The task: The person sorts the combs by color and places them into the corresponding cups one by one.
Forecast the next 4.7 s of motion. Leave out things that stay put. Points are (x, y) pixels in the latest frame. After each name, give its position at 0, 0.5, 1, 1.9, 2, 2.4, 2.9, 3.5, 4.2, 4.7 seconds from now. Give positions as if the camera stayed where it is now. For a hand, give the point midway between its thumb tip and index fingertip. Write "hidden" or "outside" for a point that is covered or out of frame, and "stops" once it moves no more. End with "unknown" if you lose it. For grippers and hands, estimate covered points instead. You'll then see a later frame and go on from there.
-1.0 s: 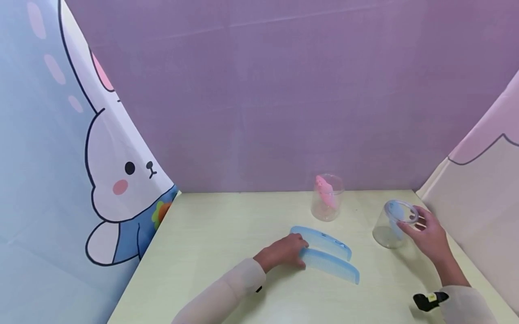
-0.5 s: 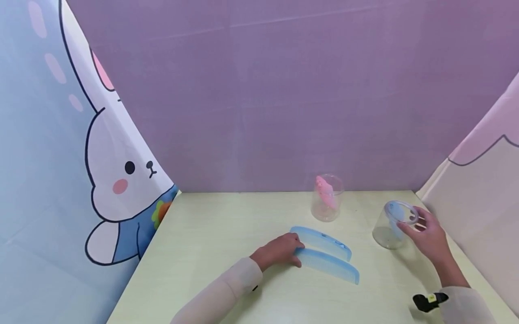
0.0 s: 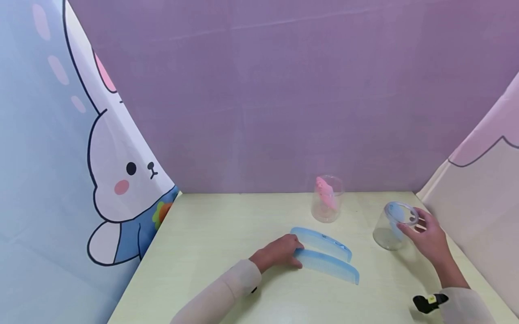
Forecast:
plain blue comb: (328, 263) (331, 264) (334, 251) (354, 214) (357, 212) (365, 208) (373, 209) (386, 210) (399, 217) (399, 217)
left hand: (301, 259) (305, 258) (307, 246) (328, 220) (331, 219) (339, 216) (349, 211) (373, 207) (386, 211) (349, 224)

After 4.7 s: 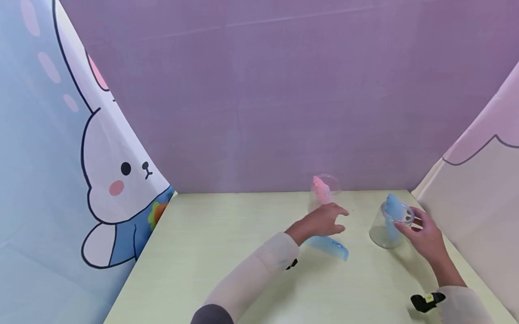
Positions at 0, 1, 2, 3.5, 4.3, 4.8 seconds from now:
blue comb with dark markings: (322, 243) (322, 243) (320, 243) (321, 240) (332, 225) (343, 216)
left hand: (345, 222) (297, 231) (291, 239) (297, 234) (307, 222) (317, 215)

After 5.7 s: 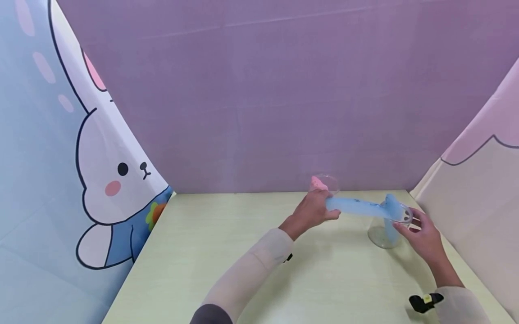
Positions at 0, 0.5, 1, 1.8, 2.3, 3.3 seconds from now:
blue comb with dark markings: (359, 207) (368, 205) (377, 204) (392, 198) (381, 191) hidden
left hand: (336, 203) (346, 199) (364, 198) (385, 191) (389, 198) unknown

